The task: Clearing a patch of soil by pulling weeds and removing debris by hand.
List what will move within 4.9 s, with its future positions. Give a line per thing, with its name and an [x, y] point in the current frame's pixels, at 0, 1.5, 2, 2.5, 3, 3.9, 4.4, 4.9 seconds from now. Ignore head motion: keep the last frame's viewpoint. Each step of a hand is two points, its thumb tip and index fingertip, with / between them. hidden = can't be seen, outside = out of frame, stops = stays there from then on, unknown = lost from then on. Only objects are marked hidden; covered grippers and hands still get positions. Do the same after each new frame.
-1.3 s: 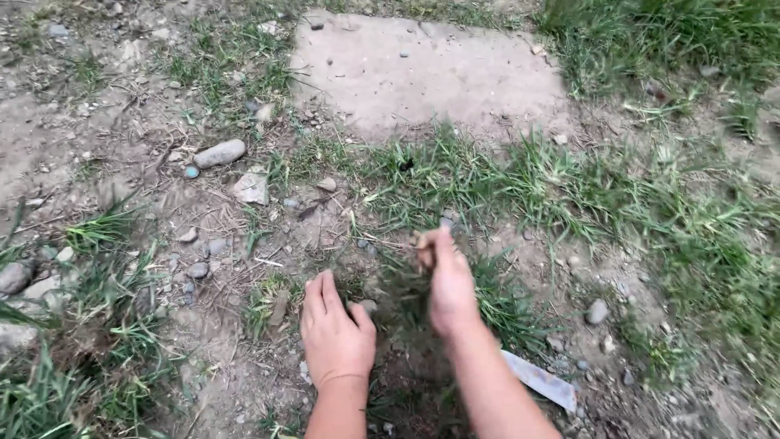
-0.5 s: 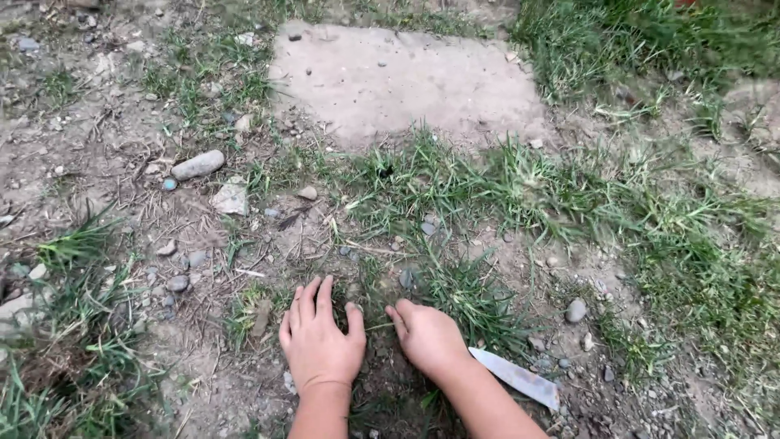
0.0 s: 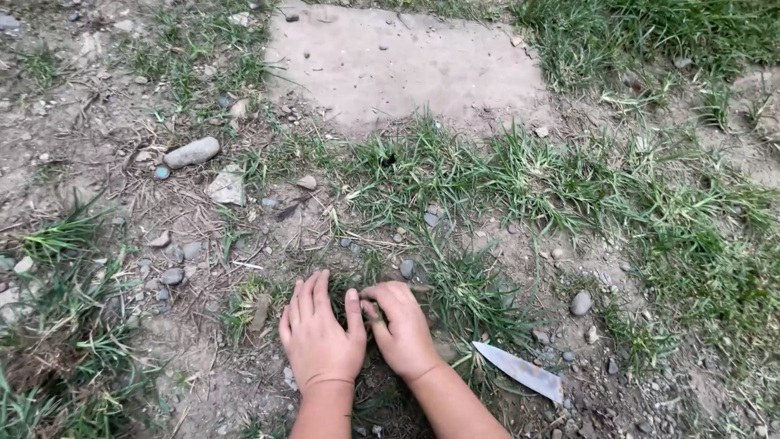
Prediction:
small bunch of weed scraps: [375, 307] [351, 272] [363, 283] [448, 299] [428, 343] [356, 300] [414, 301] [404, 314]
small flat grey strip: [258, 312] [258, 312] [258, 312] [248, 304] [244, 300] [249, 304] [249, 304] [238, 300]
left hand: [351, 293]/[321, 272] [338, 310]/[309, 271] [340, 309]/[316, 271] [341, 279]/[303, 260] [329, 284]/[319, 287] [348, 272]/[318, 265] [329, 281]/[317, 281] [318, 291]/[274, 283]
right hand: [365, 307]/[365, 295] [353, 267]/[347, 261] [376, 257]/[368, 273] [472, 269]/[450, 280] [437, 320]/[421, 332] [356, 311]/[369, 313] [409, 303]/[418, 307] [392, 320]/[397, 318]

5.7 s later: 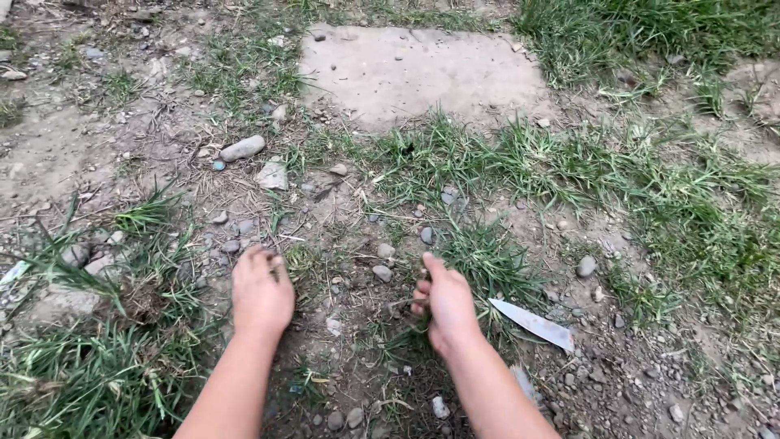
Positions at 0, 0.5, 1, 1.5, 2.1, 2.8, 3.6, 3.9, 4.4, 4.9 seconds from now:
small bunch of weed scraps: [424, 295] [426, 296] [417, 294] [362, 269] [333, 268] [297, 266] [288, 250] [337, 256] [434, 266] [419, 231]
left hand: [280, 260]/[269, 255] [300, 263]/[288, 264] [306, 259]/[295, 275] [274, 267]/[266, 280] [273, 256]/[262, 263] [275, 256]/[266, 267] [285, 264]/[269, 260] [280, 258]/[269, 255] [312, 254]/[298, 258] [417, 197]/[427, 206]
right hand: [431, 254]/[430, 272] [421, 279]/[420, 288] [411, 275]/[412, 287] [355, 276]/[366, 268] [301, 268]/[312, 264] [289, 263]/[301, 265] [283, 244]/[283, 252] [320, 231]/[320, 246] [434, 224]/[440, 236] [437, 167]/[437, 174]

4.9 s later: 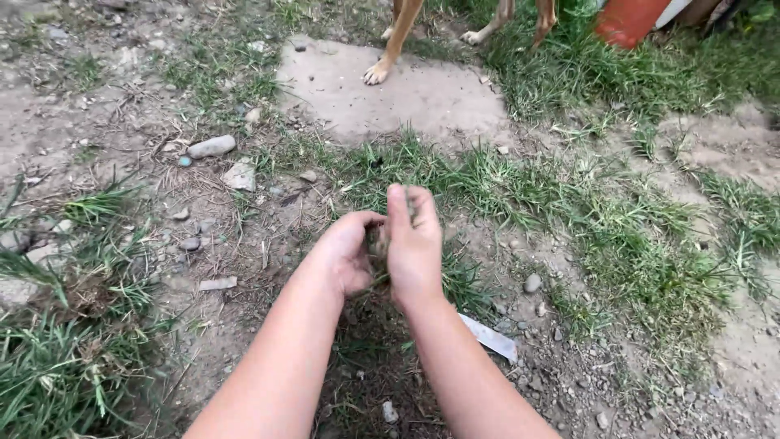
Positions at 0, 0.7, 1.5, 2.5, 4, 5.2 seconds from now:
small bunch of weed scraps: [381, 248] [241, 286] hidden hidden hidden hidden
left hand: [383, 216]/[391, 224] [205, 249]/[226, 271] [338, 361]/[317, 316] [368, 323]/[361, 326] [363, 344]/[355, 330] [323, 351]/[307, 337]
right hand: [401, 190]/[401, 196] [234, 298]/[225, 274] [408, 291]/[404, 284] [380, 321]/[369, 322] [359, 310]/[352, 331] [323, 345]/[355, 334]

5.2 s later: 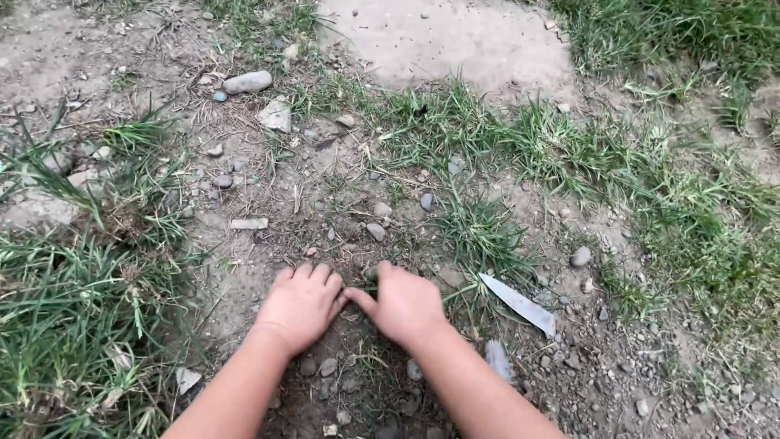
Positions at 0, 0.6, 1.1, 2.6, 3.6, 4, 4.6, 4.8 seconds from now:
left hand: [349, 297]/[334, 283] [341, 326]/[328, 323] [328, 312]/[318, 298] [433, 220]/[420, 194] [472, 253]/[460, 210] [469, 229]/[466, 203] [457, 234]/[448, 237] [460, 237]/[453, 241]
right hand: [350, 291]/[383, 285] [354, 300]/[378, 296] [361, 317]/[373, 313] [488, 201]/[496, 200] [479, 233]/[476, 235] [519, 255]/[520, 237] [513, 240]/[517, 231] [517, 246]/[525, 241]

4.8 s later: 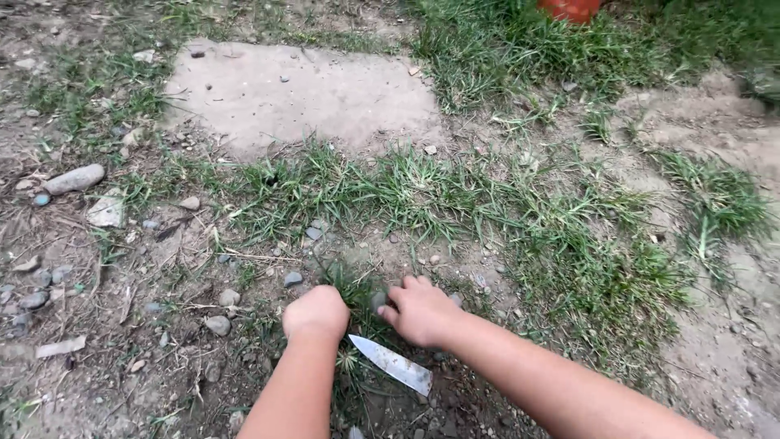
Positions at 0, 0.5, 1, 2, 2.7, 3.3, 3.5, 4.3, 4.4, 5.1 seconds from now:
tuft of long green grass blades: [351, 293] [343, 293] [324, 310] [341, 271] [432, 371] [395, 298] [236, 296] hidden hidden hidden
left hand: [331, 306]/[330, 310] [336, 314]/[332, 317] [310, 287]/[305, 298] [345, 331]/[304, 275] [351, 348]/[319, 276] [263, 324]/[261, 305] [4, 368]/[2, 366] outside [26, 369]/[39, 329] [324, 386]/[312, 339]
right hand: [381, 311]/[395, 300] [378, 309]/[391, 299] [337, 336]/[348, 278] [341, 251]/[342, 274] [435, 333]/[431, 344] [380, 253]/[373, 279] [223, 258]/[217, 288] [48, 289]/[66, 312] [114, 283]/[121, 302] [390, 394]/[406, 374]

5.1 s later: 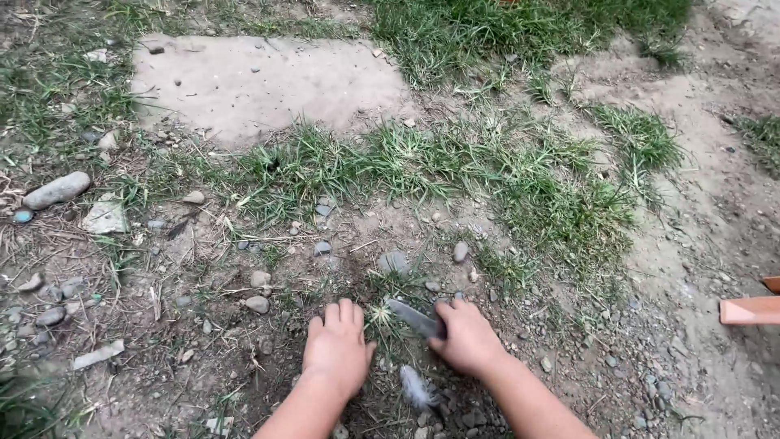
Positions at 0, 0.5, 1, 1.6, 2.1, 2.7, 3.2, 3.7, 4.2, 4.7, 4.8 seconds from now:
knife blade without a handle: [417, 320] [424, 350] [411, 366] [433, 324] [476, 308] stops
short grass clump with pale stems: [381, 315] [381, 315] [384, 315] [389, 313] [385, 312] [352, 309] [374, 288] [389, 297] stops
left hand: [372, 345]/[350, 308] [356, 325]/[351, 326] [369, 282]/[361, 293] [387, 348]/[361, 296] [369, 308]/[364, 304] [358, 310]/[340, 309] [354, 333]/[351, 312] [380, 359]/[368, 309] [378, 344]/[367, 299] stops
right hand: [430, 341]/[439, 322] [429, 350]/[438, 359] [415, 361]/[418, 367] [431, 322]/[437, 319] [431, 333]/[438, 319] [360, 333]/[358, 300] [383, 264]/[382, 279] [423, 269]/[403, 283] [404, 272]/[395, 292] [412, 277]/[398, 291] [416, 280]/[401, 294]

